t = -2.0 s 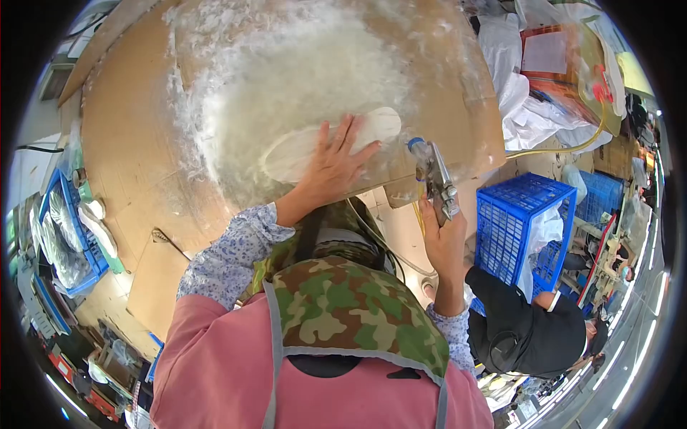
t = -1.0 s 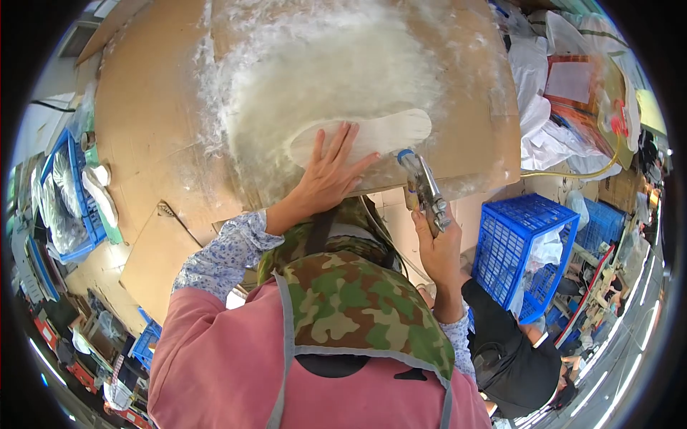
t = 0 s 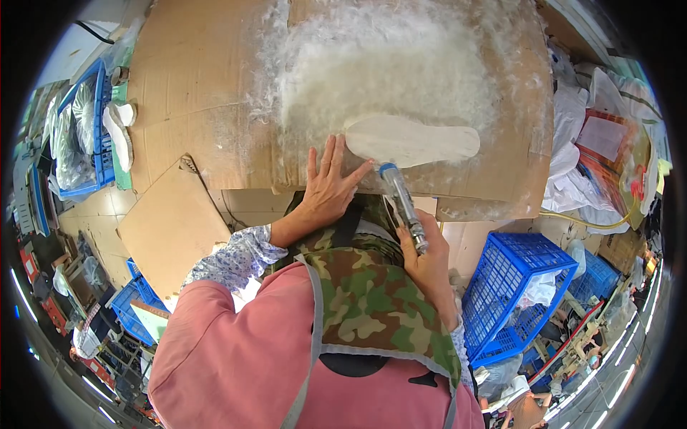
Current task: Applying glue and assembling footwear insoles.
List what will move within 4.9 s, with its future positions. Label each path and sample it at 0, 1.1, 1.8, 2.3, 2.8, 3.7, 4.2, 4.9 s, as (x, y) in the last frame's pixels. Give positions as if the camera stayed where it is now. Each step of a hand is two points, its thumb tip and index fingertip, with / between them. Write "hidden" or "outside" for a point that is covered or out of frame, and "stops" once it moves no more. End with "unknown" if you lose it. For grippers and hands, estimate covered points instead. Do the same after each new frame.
metal glue spray gun: (403, 204) (446, 207) (511, 202) (541, 135) (525, 123) (526, 144) hidden hidden
white fur-lined insole: (411, 142) (411, 142) (416, 140) (436, 152) (500, 237) (287, 288) (307, 298) (162, 244)
left hand: (351, 187)/(371, 162) (343, 183)/(368, 162) (334, 145)/(336, 124) (371, 152)/(371, 133) (460, 234)/(475, 202) (242, 344)/(225, 310) (280, 366)/(266, 344) (168, 289)/(167, 291)
right hand: (403, 235)/(411, 213) (436, 235)/(445, 220) (501, 219)/(497, 219) (548, 133)/(536, 134) (540, 132)/(538, 135) (538, 159)/(537, 160) (355, 214)/(336, 215) (152, 199)/(156, 200)

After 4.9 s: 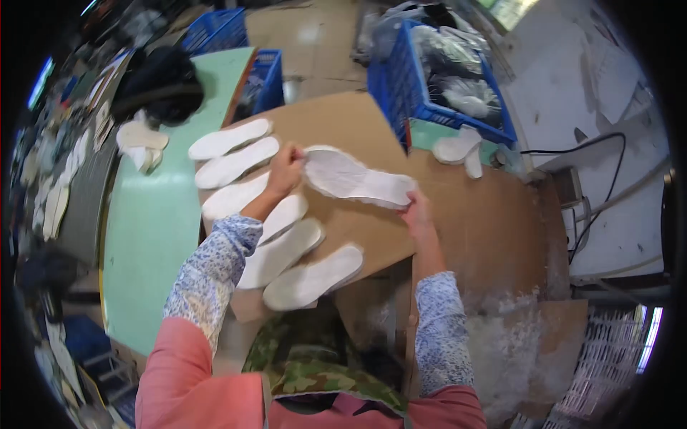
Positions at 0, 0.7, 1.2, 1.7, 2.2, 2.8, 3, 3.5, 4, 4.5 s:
white fur-lined insole: (357, 180) (338, 151) stops
white fur-lined insole: (456, 145) (441, 143) (446, 161) (442, 165) (451, 157) (456, 147) (461, 130) (430, 165) (392, 209) (397, 218)
left hand: (297, 161)/(295, 158) (189, 263)/(182, 248) (213, 317)/(213, 314) (207, 314)/(215, 314) (197, 306)/(206, 305) (188, 323)/(181, 313) (209, 266)/(205, 254) (373, 176)/(377, 170) (328, 206)/(330, 194) (353, 185)/(356, 181)
right hand: (406, 189)/(396, 184) (457, 142)/(466, 145) (458, 170)/(460, 171) (479, 157)/(484, 157) (474, 157)/(477, 151) (484, 138)/(478, 134) (488, 125)/(478, 118) (494, 145)/(472, 130) (463, 217)/(454, 205) (444, 235)/(440, 225)

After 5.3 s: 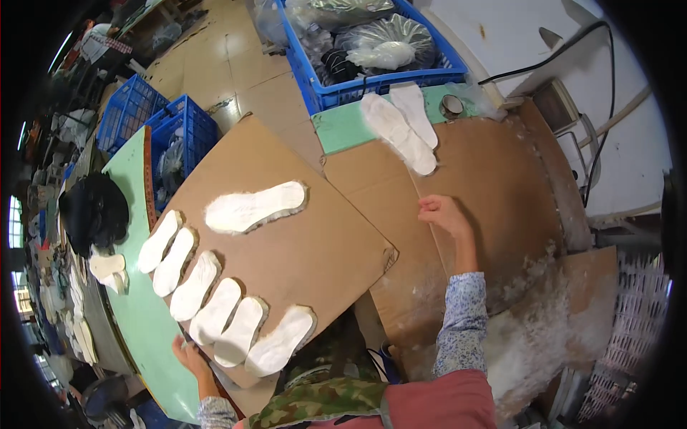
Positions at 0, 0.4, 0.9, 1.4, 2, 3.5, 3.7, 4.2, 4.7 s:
white fur-lined insole: (255, 207) (261, 200) (266, 197) (205, 270) (172, 392) (117, 407) (107, 398) hidden (70, 395)
brown cardboard sheet: (270, 247) (265, 249) (266, 246) (233, 305) (220, 395) (143, 409) (132, 398) (85, 372) (92, 378)
left hand: (191, 342)/(180, 332) (225, 366)/(232, 365) (214, 356)/(222, 357) (213, 403)/(218, 402) outside outside outside (96, 416)/(95, 411) unknown
right hand: (423, 208)/(424, 198) (383, 193)/(381, 193) (360, 175)/(361, 176) (290, 236)/(289, 236) (183, 361)/(187, 359) (121, 395)/(121, 391) (111, 396)/(109, 390) outside/(91, 411) unknown

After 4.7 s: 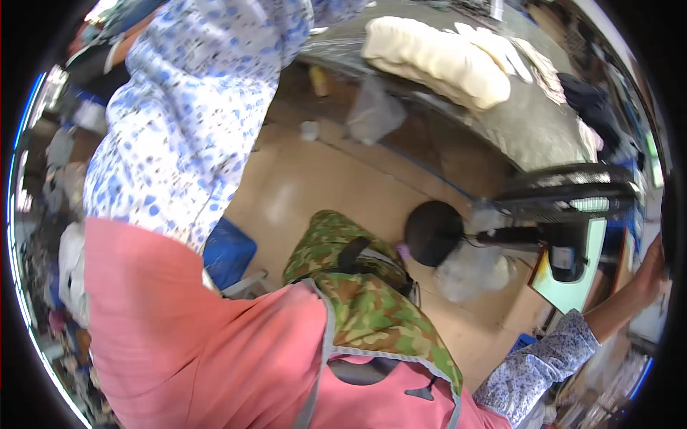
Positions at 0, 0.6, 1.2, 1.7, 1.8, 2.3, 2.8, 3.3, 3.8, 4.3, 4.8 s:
white fur-lined insole: (644, 170) (653, 273) (580, 300) hidden hidden hidden hidden hidden hidden hidden hidden
brown cardboard sheet: (571, 159) (638, 244) (586, 268) hidden hidden hidden hidden hidden hidden hidden hidden
white fur-lined insole: (309, 131) (309, 131) (309, 131) (309, 131) (309, 131) (309, 131) (311, 134) (280, 134) (239, 115) (257, 90) (292, 63)

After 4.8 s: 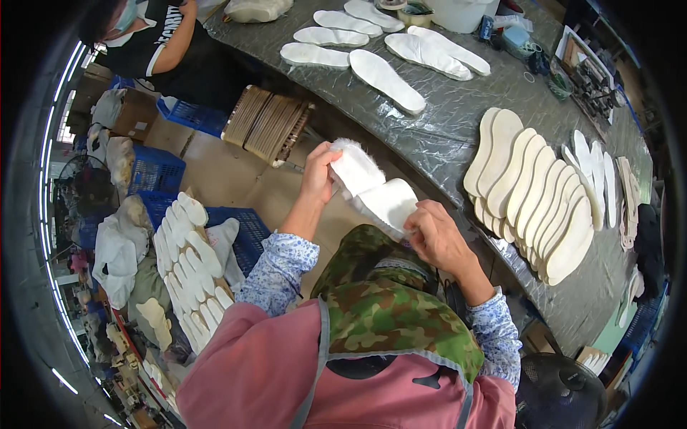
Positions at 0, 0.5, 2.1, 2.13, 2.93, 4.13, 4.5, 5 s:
white fur-lined insole: (372, 190) (353, 143) (488, 102) (502, 105) (548, 94) (539, 111) stops
left hand: (337, 153)/(339, 148) (312, 103)/(319, 99) (510, 72)/(509, 83) (524, 76)/(522, 86) (548, 52)/(549, 58) (504, 84)/(510, 78) (523, 84)/(534, 73) (436, 301)/(440, 323)
right hand: (414, 231)/(411, 224) (399, 221)/(389, 208) (558, 198)/(573, 177) (557, 192)/(571, 167) (559, 124)/(561, 116) (577, 130)/(584, 141) (544, 211)/(531, 201) (451, 320)/(456, 311)

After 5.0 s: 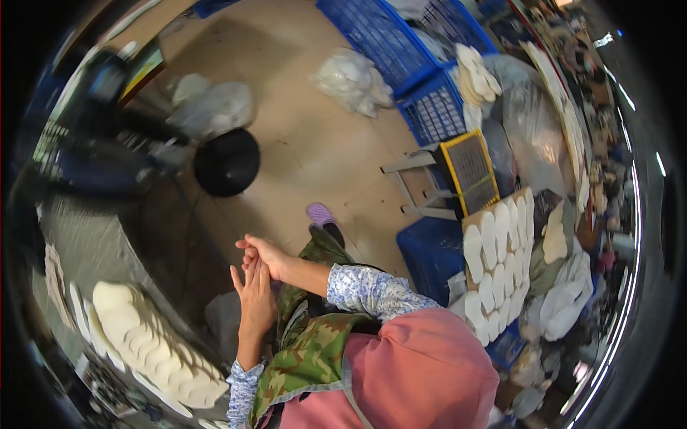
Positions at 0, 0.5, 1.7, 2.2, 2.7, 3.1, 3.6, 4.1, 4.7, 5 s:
stool with yellow-rimmed seat: (453, 177) (466, 158) (279, 236) (241, 275) hidden hidden hidden hidden hidden hidden
wrinkled white insole: outside outside outside outside outside outside (240, 419) (256, 424) outside outside
left hand: (263, 289)/(258, 257) (294, 233)/(304, 221) (248, 376)/(239, 364) (244, 393)/(230, 392) (244, 379)/(232, 382) outside outside outside (235, 405)/(231, 405) (224, 391)/(217, 392)
right hand: (245, 234)/(238, 246) (442, 195)/(442, 192) (312, 240)/(313, 236) (289, 262)/(286, 256) (276, 272)/(273, 266) (252, 270)/(248, 265) (214, 233)/(210, 228) (245, 228)/(251, 222) (154, 252)/(153, 248) (116, 280)/(114, 267)

